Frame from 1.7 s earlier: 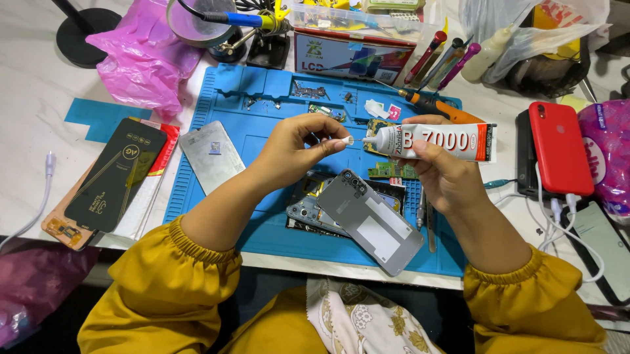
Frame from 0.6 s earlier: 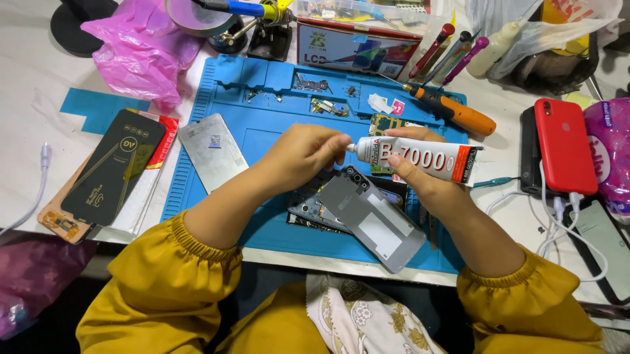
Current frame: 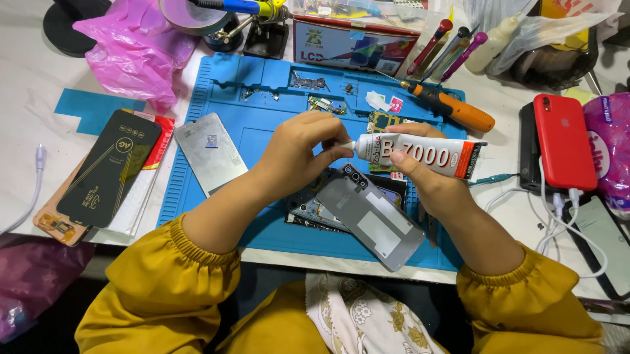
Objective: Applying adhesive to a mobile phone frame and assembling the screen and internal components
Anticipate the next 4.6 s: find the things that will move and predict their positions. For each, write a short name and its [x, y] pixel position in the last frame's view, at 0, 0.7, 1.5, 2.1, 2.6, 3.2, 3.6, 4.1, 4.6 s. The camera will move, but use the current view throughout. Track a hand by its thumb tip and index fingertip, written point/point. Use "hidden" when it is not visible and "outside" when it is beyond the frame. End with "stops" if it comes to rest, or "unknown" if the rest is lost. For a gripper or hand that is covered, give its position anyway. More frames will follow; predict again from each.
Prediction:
B-7000 glue tube: [417, 154] [417, 154] [317, 116] [320, 121] [317, 122] stops
small glue tube cap: [348, 147] [345, 147] hidden hidden hidden [266, 138] [266, 138] [266, 138] hidden
blue-grey phone back cover: [370, 216] [370, 216] [370, 216] [370, 218] [441, 189] [399, 225] [407, 197] [397, 182] [369, 195]
left hand: [354, 149]/[341, 147] [360, 153]/[358, 140] [302, 138]/[306, 102] [331, 132]/[326, 101] [361, 169]/[373, 171] [382, 184]/[423, 212] [370, 158]/[406, 156] [356, 188]/[394, 152] [295, 100]/[308, 79]
right hand: [396, 153]/[394, 130] [400, 151]/[393, 128] [402, 276]/[453, 201] [383, 270]/[419, 226] [471, 267]/[475, 203] [441, 277]/[434, 201] [390, 227]/[441, 212] [385, 198]/[402, 171] [372, 227]/[402, 188]

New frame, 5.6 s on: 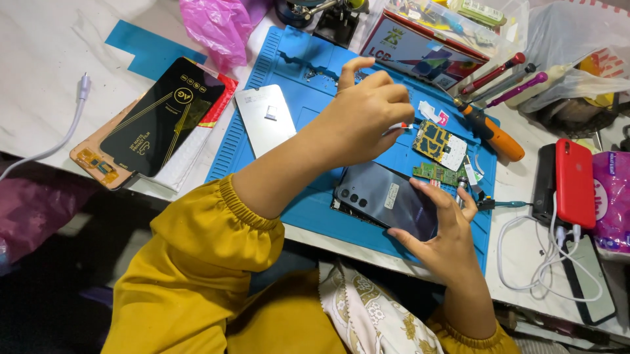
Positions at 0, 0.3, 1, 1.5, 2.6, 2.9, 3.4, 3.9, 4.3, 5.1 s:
blue-grey phone back cover: [388, 200] [387, 198] [385, 197] [385, 197] [384, 195] [381, 193] [379, 192] [378, 191] [394, 197] [401, 202]
phone body with black screen: [383, 209] [383, 209] [383, 209] [383, 209] [380, 201] [375, 198] [370, 196] [368, 194] [385, 197] [388, 201]
left hand: [397, 126]/[403, 125] [378, 150]/[381, 148] [353, 177]/[369, 154] [345, 180]/[363, 156] [344, 178]/[359, 156] [345, 179]/[362, 157] [347, 188]/[363, 174] [337, 205]/[366, 173] [346, 205]/[369, 172] [357, 205]/[371, 180]
right hand: [389, 233]/[418, 187] [388, 229]/[420, 184] [386, 228]/[418, 181] [384, 230]/[416, 182] [384, 227]/[394, 197] [383, 221]/[385, 193] [381, 213]/[384, 195] [381, 214]/[383, 194] [395, 221]/[373, 208] [419, 235]/[396, 226]

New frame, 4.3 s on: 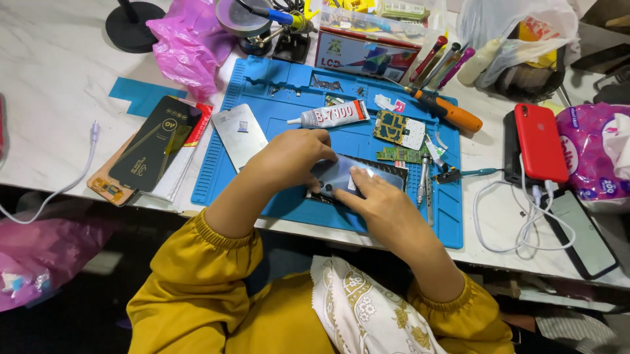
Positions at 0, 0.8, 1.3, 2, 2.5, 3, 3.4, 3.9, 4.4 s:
blue-grey phone back cover: [352, 179] [358, 182] [357, 182] [360, 182] [359, 180] [356, 182] [343, 180] [324, 182] [349, 185]
phone body with black screen: [352, 184] [359, 187] [359, 185] [361, 184] [360, 182] [355, 184] [341, 183] [321, 185] [346, 189]
left hand: [313, 193]/[329, 161] [320, 191]/[328, 167] [321, 185]/[323, 170] [324, 181]/[324, 170] [321, 179]/[320, 173] [303, 174]/[320, 167] [302, 177]/[316, 174] [292, 178]/[308, 164] [295, 175]/[309, 173]
right hand: [354, 199]/[333, 191] [378, 208]/[358, 204] [389, 212]/[399, 195] [408, 205]/[415, 193] [402, 216]/[391, 210] [389, 207]/[371, 200] [362, 180]/[348, 174] [335, 163]/[320, 161] [324, 196]/[309, 200]

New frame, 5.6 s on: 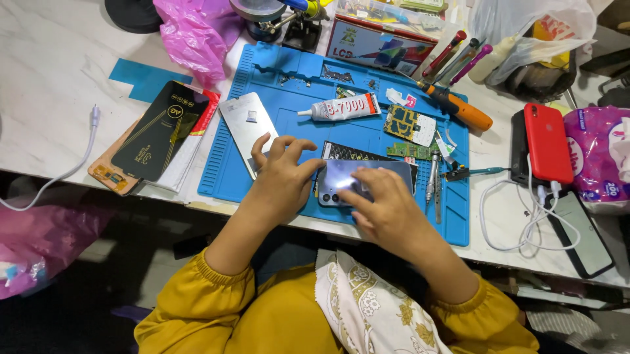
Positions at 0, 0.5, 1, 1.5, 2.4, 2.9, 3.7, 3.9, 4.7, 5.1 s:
blue-grey phone back cover: [360, 180] [357, 180] [352, 166] hidden hidden hidden hidden hidden hidden hidden
phone body with black screen: [360, 184] [357, 185] [353, 173] [389, 125] [397, 111] [397, 115] stops
left hand: [307, 170]/[322, 166] [333, 207]/[333, 176] [319, 164]/[326, 156] [325, 74]/[341, 93] [371, 82]/[385, 81] [369, 87]/[377, 93] [372, 86]/[374, 103] stops
right hand: [350, 209]/[341, 190] [365, 204]/[365, 171] [372, 174]/[366, 163] [407, 128]/[397, 120] [412, 112]/[408, 106] stops

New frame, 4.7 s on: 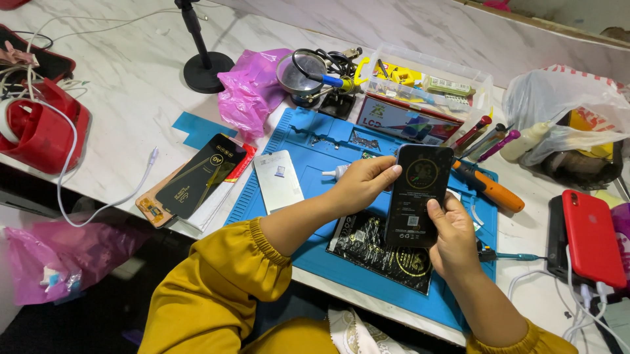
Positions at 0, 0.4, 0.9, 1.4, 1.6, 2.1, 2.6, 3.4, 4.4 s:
left hand: [396, 166]/[399, 179] [397, 168]/[400, 181] [397, 168]/[399, 179] [394, 172]/[408, 163] [393, 171]/[408, 160] [395, 170]/[410, 164] [398, 168]/[413, 166] stops
right hand: [429, 195]/[425, 190] [430, 195]/[425, 189] [430, 194]/[425, 189] [427, 206]/[455, 184] [426, 208]/[450, 195] [433, 202]/[452, 193] [436, 198]/[455, 184] [437, 199]/[457, 184] [462, 197]/[455, 186]

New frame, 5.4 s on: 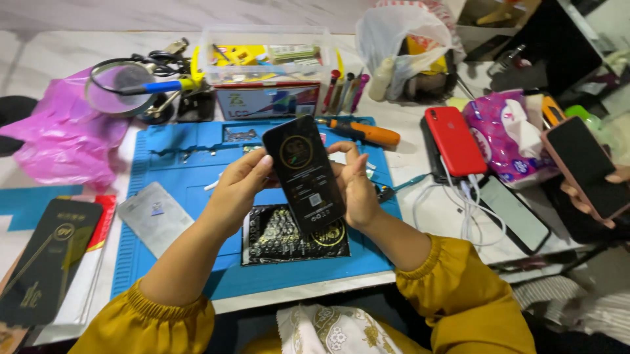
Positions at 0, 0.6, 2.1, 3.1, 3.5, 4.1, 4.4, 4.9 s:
phone body with black screen: [304, 174] [303, 174] [294, 205] [290, 224] stops
white plastic bag: [404, 41] [404, 41] [404, 41] [404, 41] [404, 41] [391, 40] [389, 35] [395, 39]
left hand: [270, 158]/[286, 153] [268, 159]/[286, 154] [223, 130]/[232, 131] [244, 141]/[252, 142] [247, 149]/[254, 148] stops
right hand: [367, 158]/[332, 154] [368, 156]/[333, 154] [329, 166]/[305, 175] [420, 112]/[418, 92] [433, 58]/[410, 39] [396, 72]/[406, 62] [359, 68]/[353, 58] [339, 75]/[345, 62]

